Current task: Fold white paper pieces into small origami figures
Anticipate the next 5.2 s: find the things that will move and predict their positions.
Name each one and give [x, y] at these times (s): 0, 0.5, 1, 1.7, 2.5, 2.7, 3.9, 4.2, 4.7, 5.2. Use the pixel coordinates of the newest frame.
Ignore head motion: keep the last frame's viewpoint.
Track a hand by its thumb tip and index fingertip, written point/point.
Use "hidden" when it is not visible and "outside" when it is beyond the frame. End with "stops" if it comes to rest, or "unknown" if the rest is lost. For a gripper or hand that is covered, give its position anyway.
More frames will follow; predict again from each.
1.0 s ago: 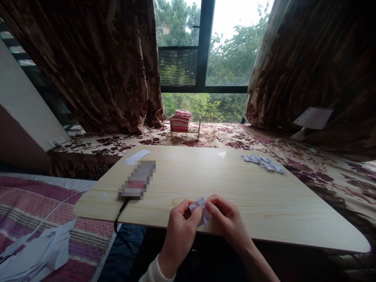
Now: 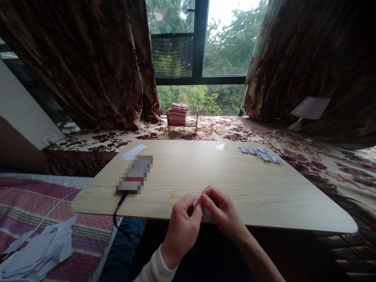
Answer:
small white origami paper piece: [201, 208] [195, 196] [197, 197] [199, 194] [204, 198] stops
left hand: [204, 201]/[206, 212] [195, 190]/[202, 195] [199, 193]/[202, 198] [186, 208]/[192, 196] [199, 210]/[206, 207] stops
right hand: [201, 196]/[204, 204] [211, 184]/[201, 195] [200, 190]/[198, 192] [207, 200]/[200, 200] [207, 206]/[205, 212] [206, 204]/[207, 211] [212, 201]/[215, 207] [217, 213]/[206, 208] stops

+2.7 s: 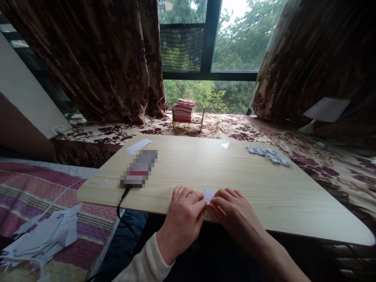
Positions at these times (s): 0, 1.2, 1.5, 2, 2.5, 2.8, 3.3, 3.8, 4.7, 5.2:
left hand: [205, 208]/[211, 207] [206, 211]/[213, 209] [204, 211]/[213, 207] [204, 210]/[213, 206] [204, 211]/[213, 207] [207, 215]/[212, 209] [207, 224]/[213, 209] [209, 222]/[214, 209] [204, 220]/[213, 208] [200, 224]/[210, 202]
right hand: [211, 203]/[212, 210] [218, 201]/[220, 207] [223, 213]/[211, 207] [220, 212]/[208, 205] [221, 213]/[208, 206] [222, 217]/[209, 209] [223, 219]/[209, 208] [226, 218]/[211, 209] [221, 218]/[217, 218] [228, 221]/[215, 211]

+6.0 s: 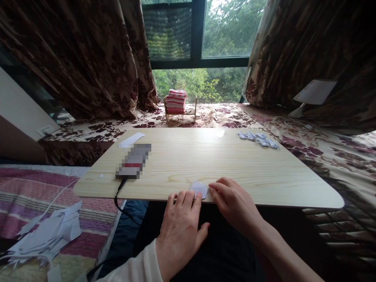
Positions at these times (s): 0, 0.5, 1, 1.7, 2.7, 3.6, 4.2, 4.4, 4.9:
left hand: [207, 225]/[204, 197] [199, 207]/[202, 189] [197, 207]/[202, 189] [196, 209]/[201, 190] [194, 210]/[201, 190] [191, 203]/[199, 190] [194, 203]/[199, 188] [196, 204]/[199, 188] [197, 204]/[200, 187]
right hand: [214, 189]/[208, 189] [203, 187]/[206, 192] [203, 188]/[207, 192] [201, 187]/[203, 192] [201, 187]/[200, 191] [205, 194]/[199, 195] [210, 198]/[198, 192] [213, 200]/[200, 195] [215, 200]/[202, 196]

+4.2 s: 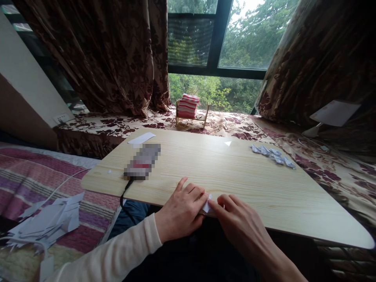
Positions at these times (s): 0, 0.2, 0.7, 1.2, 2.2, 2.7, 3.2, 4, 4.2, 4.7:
small white origami paper piece: [207, 204] [208, 206] [208, 203] [212, 207] [213, 206] [213, 204] [213, 206] [216, 206] [215, 207] [211, 205]
left hand: [204, 215]/[210, 199] [206, 217]/[210, 199] [207, 217]/[210, 197] [204, 223]/[205, 201] [210, 217]/[210, 208] [210, 210]/[210, 209] [208, 212]/[210, 209] [212, 206]/[209, 208] [211, 205]/[210, 208] [198, 202]/[206, 196]
right hand: [221, 211]/[209, 203] [224, 214]/[210, 206] [226, 215]/[212, 208] [234, 208]/[220, 195] [218, 218]/[213, 213] [220, 210]/[218, 215] [218, 207]/[221, 216] [229, 204]/[223, 198] [221, 206]/[217, 195] [217, 205]/[217, 205]

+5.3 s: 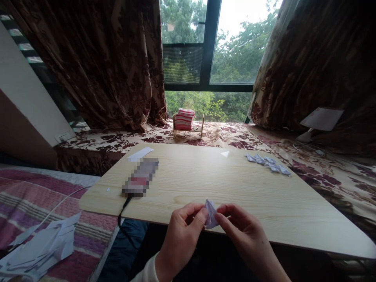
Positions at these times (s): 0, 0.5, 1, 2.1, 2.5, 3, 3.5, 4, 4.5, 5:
small white origami paper piece: [210, 215] [213, 219] [213, 214] [213, 218] [213, 219] [212, 218] [214, 218] [214, 223] stops
left hand: [211, 208]/[216, 214] [213, 210]/[221, 215] [213, 208]/[216, 215] [212, 209]/[217, 212] [211, 210]/[216, 213] [209, 209]/[214, 211] [211, 211]/[214, 210] [214, 214]/[219, 216] [211, 217]/[211, 209] [213, 220]/[216, 229]
right hand: [216, 212]/[215, 215] [220, 218]/[215, 211] [222, 211]/[219, 214] [221, 217]/[215, 214] [220, 217]/[214, 214] [217, 216]/[213, 215] [211, 219]/[212, 229] [215, 206]/[213, 209] [210, 207]/[211, 217] [214, 207]/[215, 218]

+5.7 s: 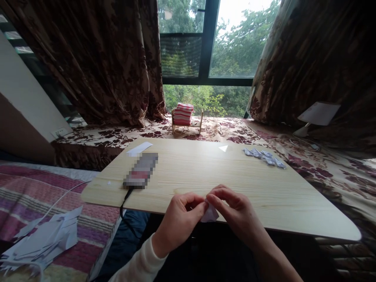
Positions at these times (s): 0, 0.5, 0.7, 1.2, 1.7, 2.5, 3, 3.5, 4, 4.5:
small white origami paper piece: [210, 212] [206, 205] [206, 206] [206, 208] [204, 212] [208, 210] [205, 205] [209, 205] [210, 208] [207, 204]
left hand: [211, 203]/[214, 209] [208, 199]/[209, 202] [205, 197]/[211, 200] [206, 200]/[209, 208] [204, 201]/[205, 209] [209, 202]/[209, 208] [205, 197]/[204, 200] [206, 199]/[206, 200] [210, 201]/[213, 210] [192, 202]/[200, 200]
right hand: [211, 197]/[209, 205] [213, 206]/[212, 206] [215, 206]/[211, 204] [215, 208]/[209, 207] [214, 209]/[209, 209] [212, 205]/[211, 213] [224, 200]/[216, 199] [225, 206]/[222, 205] [217, 204]/[218, 214] [211, 197]/[212, 205]

